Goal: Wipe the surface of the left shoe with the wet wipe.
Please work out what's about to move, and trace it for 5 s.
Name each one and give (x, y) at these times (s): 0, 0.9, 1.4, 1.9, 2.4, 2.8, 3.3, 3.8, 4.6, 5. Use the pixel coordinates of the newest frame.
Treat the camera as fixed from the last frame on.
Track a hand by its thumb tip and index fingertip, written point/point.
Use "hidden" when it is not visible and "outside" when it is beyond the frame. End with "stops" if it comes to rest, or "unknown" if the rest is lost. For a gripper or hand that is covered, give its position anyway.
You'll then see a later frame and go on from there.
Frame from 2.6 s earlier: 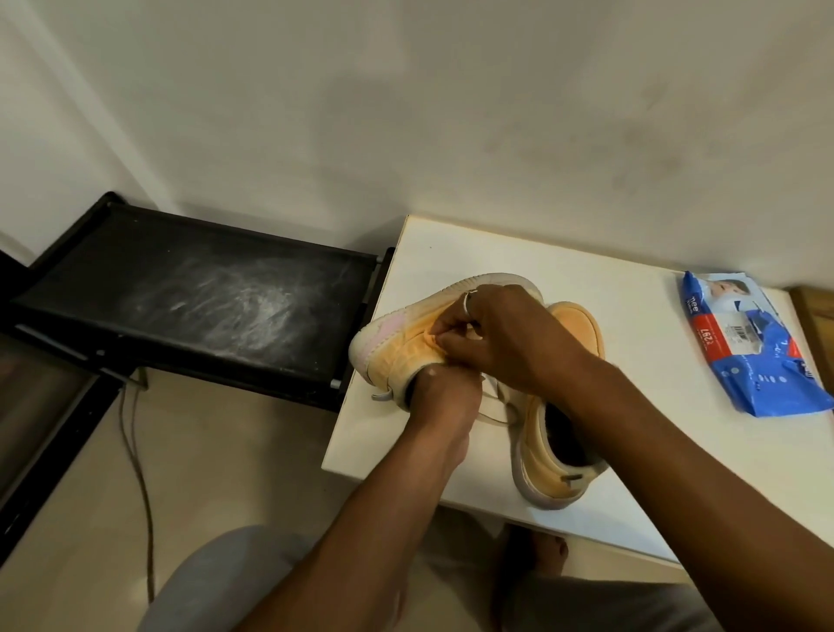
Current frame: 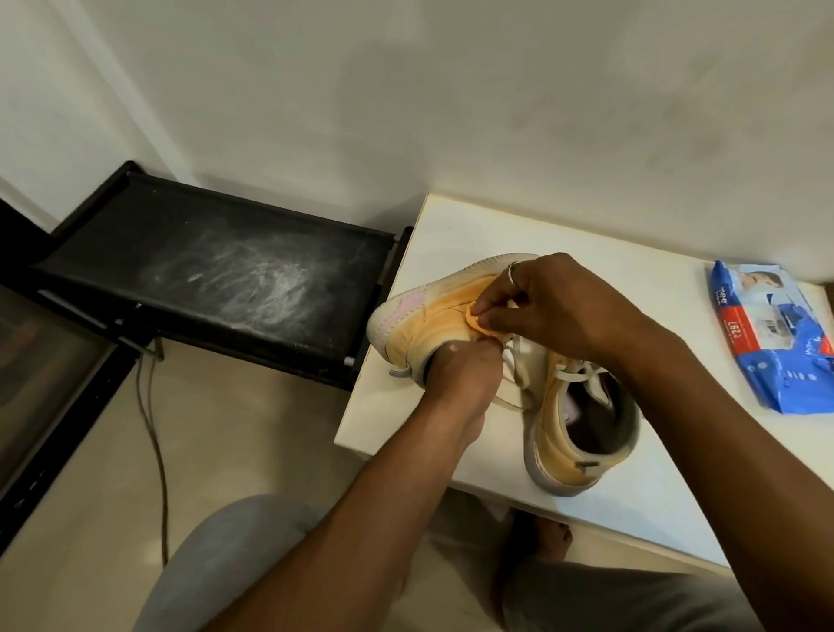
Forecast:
tan lace-up sneaker: (452, 315) (453, 313) (458, 309) (456, 306) (465, 304) stops
small orange wipe: (474, 322) (463, 318) (481, 321) (465, 314) (509, 285) (513, 283) (491, 296) (479, 307) (472, 316) (483, 292)
left hand: (491, 345)/(488, 350) (489, 341)/(479, 334) (501, 352)/(499, 337) (497, 349)/(497, 326) (499, 347)/(498, 324) (499, 345)/(501, 329) (499, 348)/(497, 320) (504, 346)/(499, 317) (503, 366)/(511, 324) (502, 376)/(507, 342)
right hand: (479, 315)/(471, 312) (470, 314)/(459, 311) (490, 317)/(483, 317) (478, 310)/(467, 309) (519, 276)/(510, 278) (523, 277)/(516, 279) (500, 295)/(495, 298) (490, 304)/(481, 304) (482, 316)/(473, 316) (494, 284)/(483, 284)

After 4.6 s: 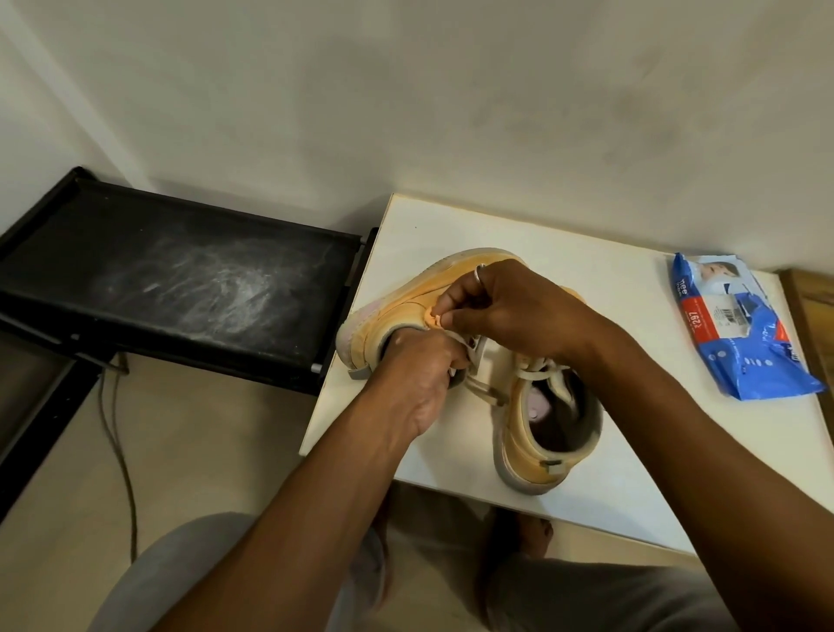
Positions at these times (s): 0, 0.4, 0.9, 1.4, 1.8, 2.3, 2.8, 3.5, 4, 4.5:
small orange wipe: (431, 318) (444, 293) (433, 307) (456, 302) (446, 303) (450, 304) (467, 288) (470, 287) (474, 284) (480, 281)
left hand: (466, 367)/(473, 324) (465, 377)/(470, 342) (470, 373)/(473, 354) (469, 376)/(470, 355) (468, 379)/(473, 353) (469, 378)/(472, 347) (467, 378)/(472, 351) (467, 376)/(472, 344) stops
right hand: (441, 318)/(432, 318) (455, 284)/(444, 285) (444, 299)/(429, 304) (468, 291)/(451, 295) (456, 290)/(440, 294) (460, 293)/(443, 298) (469, 290)/(465, 274) (477, 286)/(476, 290) (486, 283)/(481, 288) (489, 276)/(487, 281)

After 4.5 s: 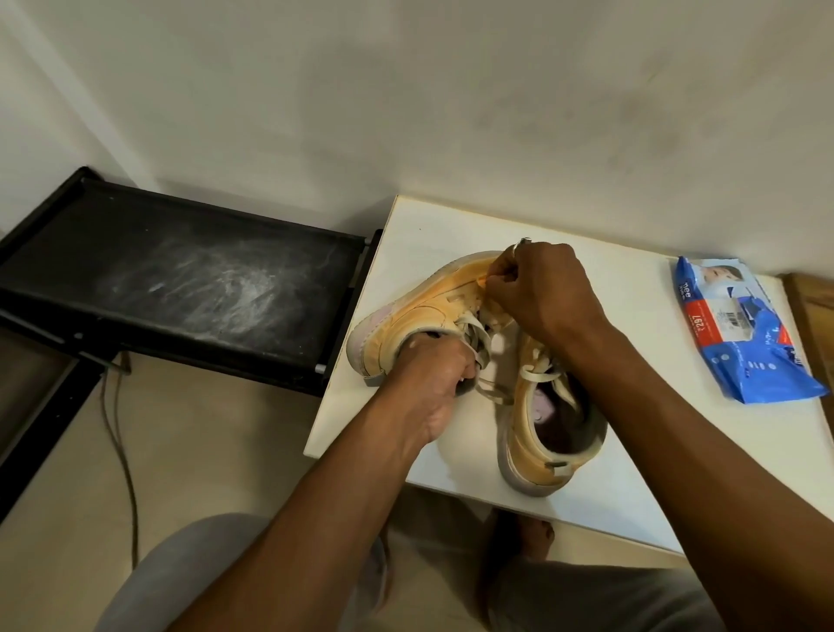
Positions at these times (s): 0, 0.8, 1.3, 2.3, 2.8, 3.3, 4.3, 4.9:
tan lace-up sneaker: (439, 311) (432, 321) (432, 323) (437, 314) (436, 316) (401, 346) (444, 331) (428, 338)
small orange wipe: (485, 283) (439, 307) (435, 313) (453, 309) (447, 316) (415, 342) (451, 309) (423, 326)
left hand: (471, 377)/(477, 340) (478, 375)/(478, 355) (479, 373)/(480, 352) (478, 377)/(478, 354) (478, 370)/(480, 348) (485, 370)/(483, 353) (480, 380)/(477, 378) (481, 372)/(475, 368)
right hand: (494, 278)/(492, 283) (452, 295)/(429, 296) (444, 299)/(424, 303) (460, 306)/(454, 304) (455, 311)/(449, 308) (420, 321)/(402, 328) (460, 293)/(440, 297) (438, 309)/(415, 315)

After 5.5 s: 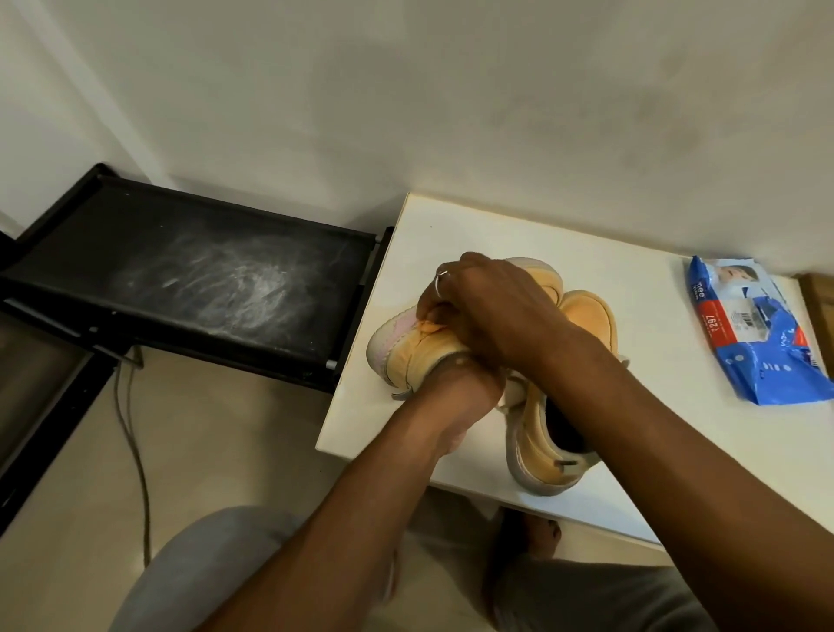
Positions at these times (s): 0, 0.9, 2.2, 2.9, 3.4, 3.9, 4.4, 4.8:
tan lace-up sneaker: (434, 339) (452, 355) (465, 343) (464, 316) (464, 311) (465, 309) (465, 309) (458, 301)
small orange wipe: (429, 326) (435, 319) (464, 286) (517, 255) (517, 257) (519, 255) (539, 247) (507, 281)
left hand: (491, 372)/(484, 366) (514, 389)/(500, 388) (500, 388)/(496, 401) (507, 357)/(500, 354) (509, 342)/(502, 335) (500, 344)/(500, 338) (501, 342)/(500, 337) (482, 326)/(486, 313)
right hand: (442, 306)/(419, 308) (443, 302)/(434, 303) (474, 274)/(471, 274) (524, 243)/(524, 239) (520, 249)/(519, 249) (531, 247)/(525, 245) (551, 240)/(547, 240) (514, 278)/(510, 279)

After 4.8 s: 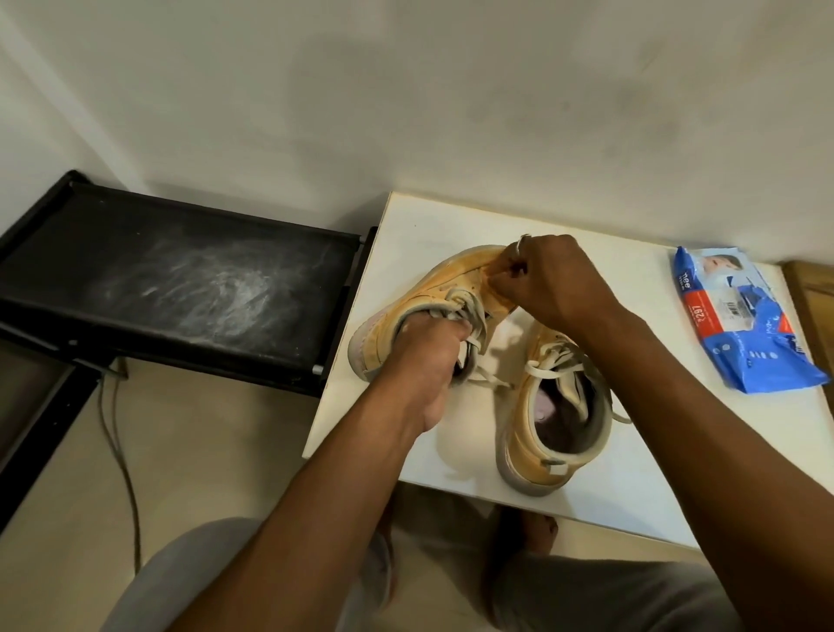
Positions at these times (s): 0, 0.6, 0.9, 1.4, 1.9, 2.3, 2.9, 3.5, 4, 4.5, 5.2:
tan lace-up sneaker: (443, 300) (444, 299) (444, 298) (456, 302) (422, 298) (417, 284) (430, 326) (442, 315) (452, 318) stops
small orange wipe: (493, 278) (486, 292) (491, 278) (504, 248) (473, 264) (471, 278) (472, 264) (488, 249) (482, 259) (476, 258) (492, 264)
left hand: (468, 325)/(473, 311) (465, 327)/(475, 309) (463, 326)/(471, 306) (439, 315)/(451, 299) (399, 280)/(416, 278) (448, 305)/(429, 296) (414, 328)/(423, 314) (437, 327)/(431, 314) (450, 338)/(456, 334) (452, 341)/(454, 337) (455, 347)/(456, 331)
right hand: (500, 274)/(496, 276) (492, 290)/(490, 291) (498, 279)/(498, 280) (515, 242)/(514, 248) (474, 254)/(475, 257) (478, 272)/(473, 280) (477, 252)/(473, 252) (498, 240)/(484, 244) (493, 247)/(481, 252) (489, 254)/(475, 256) (504, 256)/(495, 260)

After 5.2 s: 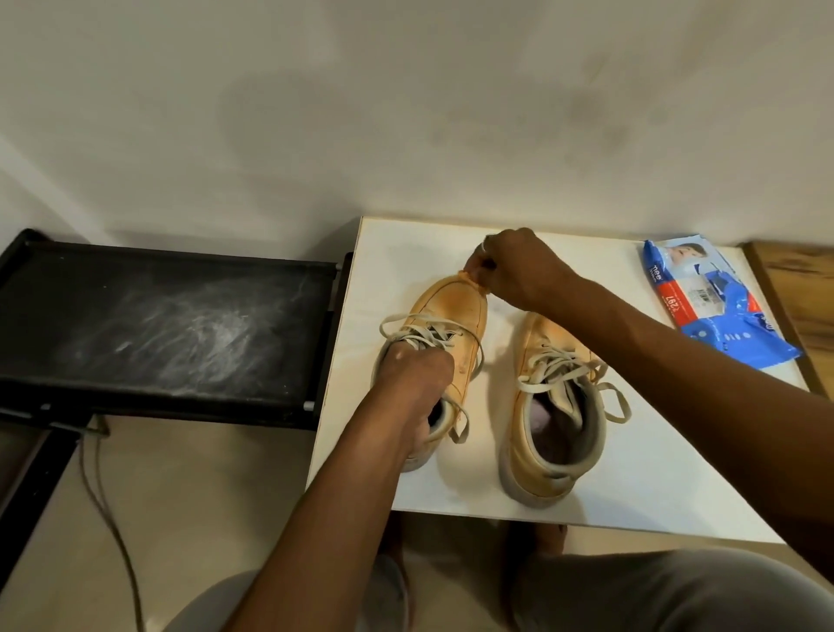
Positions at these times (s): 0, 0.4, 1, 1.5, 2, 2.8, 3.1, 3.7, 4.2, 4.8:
tan lace-up sneaker: (439, 343) (438, 342) (439, 343) (434, 349) (409, 356) (412, 356) (413, 356) (416, 356) (410, 366) (412, 358)
small orange wipe: (469, 280) (467, 280) (464, 281) (479, 319) (426, 349) (419, 336) (418, 322) (420, 321) (399, 354) (423, 344)
left hand: (443, 370)/(442, 353) (439, 368)/(439, 355) (444, 373)/(446, 356) (432, 374)/(438, 346) (396, 360)/(411, 336) (401, 351)/(418, 336) (402, 352)/(416, 336) (395, 354)/(416, 329) stops
right hand: (480, 271)/(472, 276) (480, 271)/(467, 278) (476, 275)/(463, 275) (482, 311)/(482, 315) (433, 344)/(422, 339) (420, 333)/(410, 331) (426, 317)/(414, 315) (425, 316)/(416, 315) (409, 351)/(400, 351) (433, 339)/(424, 340)

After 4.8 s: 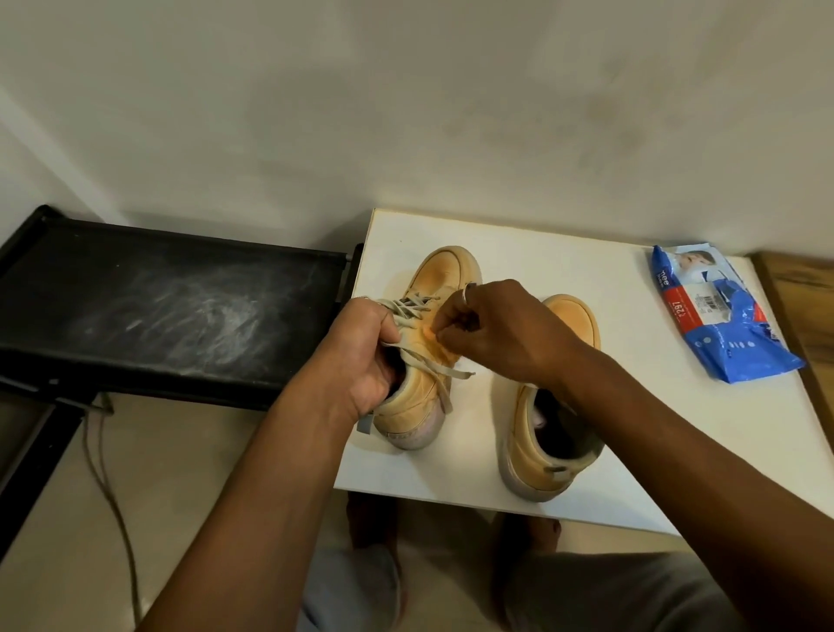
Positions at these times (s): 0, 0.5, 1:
small orange wipe: (431, 334) (441, 306) (433, 307)
left hand: (399, 345)/(426, 316) (424, 346)/(437, 324) (412, 345)/(422, 319)
right hand: (442, 330)/(433, 331) (445, 303)/(443, 295) (441, 300)/(436, 299)

